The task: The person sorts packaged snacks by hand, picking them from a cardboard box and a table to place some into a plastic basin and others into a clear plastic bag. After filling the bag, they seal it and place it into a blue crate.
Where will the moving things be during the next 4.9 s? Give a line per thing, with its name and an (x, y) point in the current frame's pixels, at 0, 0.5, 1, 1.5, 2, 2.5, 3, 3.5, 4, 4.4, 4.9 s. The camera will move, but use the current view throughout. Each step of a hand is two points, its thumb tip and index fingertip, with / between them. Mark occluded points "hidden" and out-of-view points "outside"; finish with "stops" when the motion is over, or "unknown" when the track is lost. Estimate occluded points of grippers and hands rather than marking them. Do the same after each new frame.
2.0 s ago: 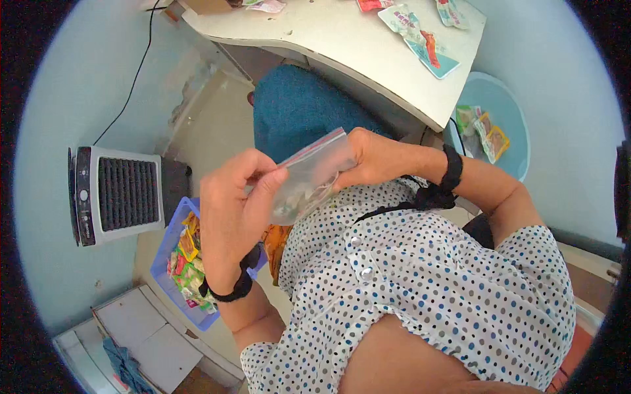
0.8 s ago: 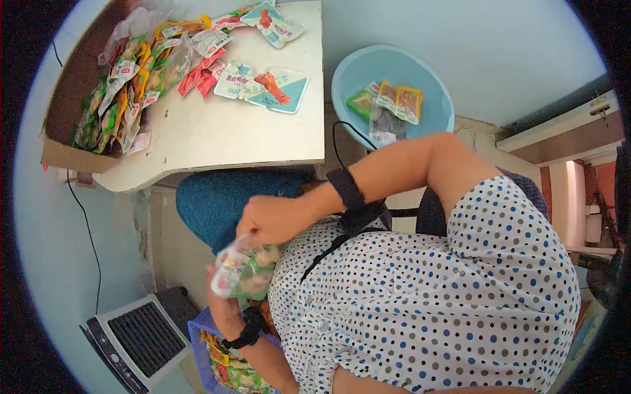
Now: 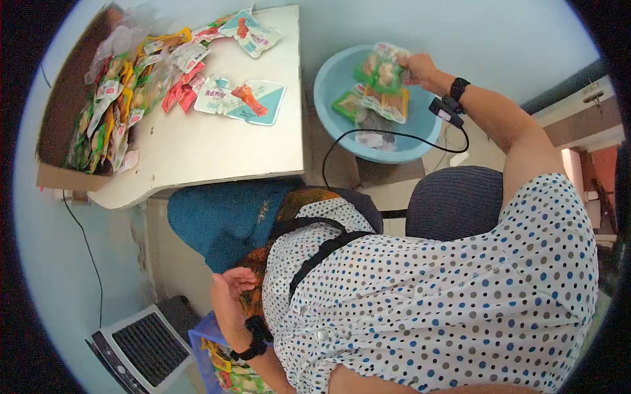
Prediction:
clear zip bag of green snack packets: (383, 69) (426, 116) (418, 130) stops
clear bag of yellow snack packets: (385, 102) (385, 102) (393, 97) (389, 94) hidden hidden hidden (365, 104) stops
clear zip bag with red seal strip: (156, 83) (156, 83) (156, 83) (156, 83) (156, 83) (156, 83) (142, 88) (116, 112) (129, 174) (133, 185) (131, 186)
left hand: (213, 272)/(246, 273) (219, 259)/(251, 267) (218, 261)/(251, 269) (215, 268)/(246, 271) (210, 271)/(239, 270) (199, 291)/(226, 286) (201, 307)/(226, 299) (175, 272)/(181, 258) (146, 207)/(143, 198) (141, 207)/(135, 202) (172, 187)/(151, 180)
right hand: (395, 57)/(395, 62) (430, 100)/(431, 97) (414, 111)/(416, 107) (400, 100)/(405, 91) (290, 230)/(298, 227) (156, 81)/(170, 76) (134, 60)/(139, 60) (68, 77)/(78, 78) (137, 131)/(144, 134) (170, 154)/(165, 156) (180, 175)/(169, 178)

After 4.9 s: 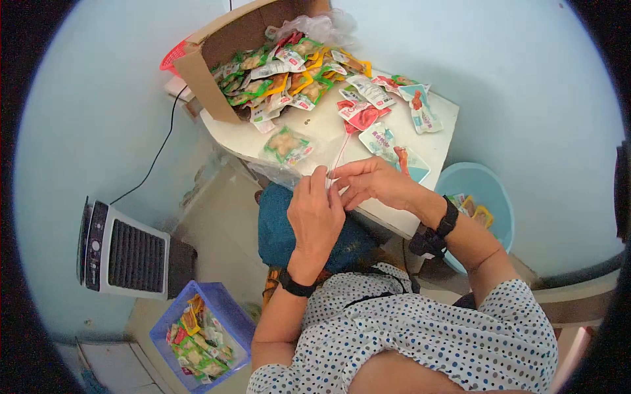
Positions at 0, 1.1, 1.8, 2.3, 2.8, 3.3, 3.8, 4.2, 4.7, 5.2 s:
clear zip bag with red seal strip: (301, 156) (292, 157) (291, 161) (294, 162) (292, 163) (294, 164) (295, 162) (297, 166) (293, 169) (308, 153)
green and white snack packet: (310, 95) (314, 107) (314, 115) (323, 116) (326, 112) (363, 113) (357, 194) (324, 183) (276, 174) (296, 148)
left hand: (335, 185)/(326, 168) (317, 195)/(313, 179) (313, 200)/(307, 192) (315, 198)/(312, 195) (314, 199)/(311, 195) (313, 193)/(311, 190) (316, 187)/(315, 184) (322, 187)/(319, 183) (329, 185)/(327, 176) (349, 183)/(351, 173)
right hand: (346, 182)/(329, 175) (324, 108)/(330, 102) (312, 129)/(317, 107) (331, 114)/(331, 109) (328, 118)/(341, 112) (378, 108)/(372, 102) (372, 187)/(357, 177) (344, 180)/(327, 166) (290, 182)/(282, 180) (311, 156)/(307, 153)

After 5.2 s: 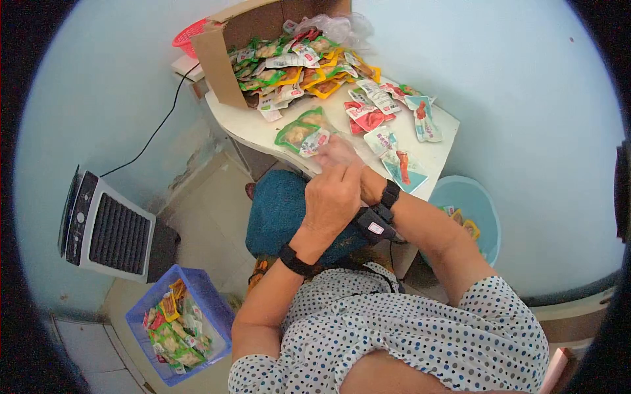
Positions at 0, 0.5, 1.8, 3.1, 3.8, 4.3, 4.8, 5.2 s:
clear zip bag with red seal strip: (319, 141) (328, 147) (315, 148) (327, 149) (347, 148) stops
green and white snack packet: (302, 139) (305, 147) (294, 146) (302, 145) (325, 146) (333, 148) stops
green and white snack packet: hidden hidden (262, 81) (382, 93) (389, 163) (375, 207) (385, 196) (385, 180)
left hand: (355, 175)/(358, 165) (348, 176)/(346, 168) (346, 186)/(345, 179) (341, 182)/(341, 178) (352, 176)/(350, 173) (361, 181)/(357, 177) stops
right hand: (316, 149)/(312, 145) (326, 152)/(328, 142) (277, 89)/(284, 88) (390, 110)/(384, 108) (399, 173)/(395, 169) (387, 194)/(383, 189) (381, 234)/(383, 216) (371, 210)/(375, 190)

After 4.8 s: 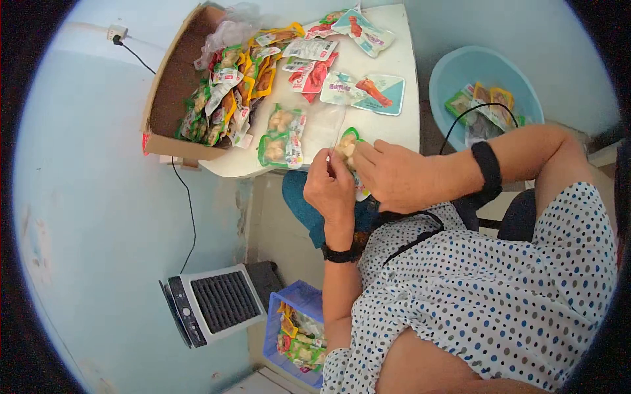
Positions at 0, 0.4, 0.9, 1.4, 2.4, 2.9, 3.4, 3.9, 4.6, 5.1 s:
clear zip bag with red seal strip: (299, 136) (296, 137) (293, 139) (275, 147) (263, 162) (261, 167) (268, 170) (269, 167) (266, 176) (265, 174)
green and white snack packet: (279, 151) (279, 151) (276, 153) (265, 160) hidden hidden hidden hidden hidden hidden
green and white snack packet: (352, 158) (344, 141) (339, 121) (333, 144) (272, 151) (269, 153) (247, 179) (250, 176) (244, 184) (244, 181)
green and white snack packet: hidden hidden hidden hidden hidden hidden hidden hidden (210, 136) (227, 122)
left hand: (332, 152)/(328, 150) (326, 152)/(321, 150) (315, 152)/(312, 151) (306, 154)/(301, 150) (314, 155)/(305, 148) (310, 155)/(302, 149) (306, 161)/(300, 158) (321, 165)/(314, 160) (328, 173)/(322, 171) (328, 175)/(309, 170)
right hand: (381, 190)/(372, 171) (360, 171)/(348, 151) (362, 129)/(364, 123) (351, 126)/(338, 121) (285, 146)/(283, 146) (281, 145)/(279, 149) (317, 135)/(324, 141) (228, 156)/(222, 152) (217, 139)/(216, 133) (205, 113)/(212, 117)

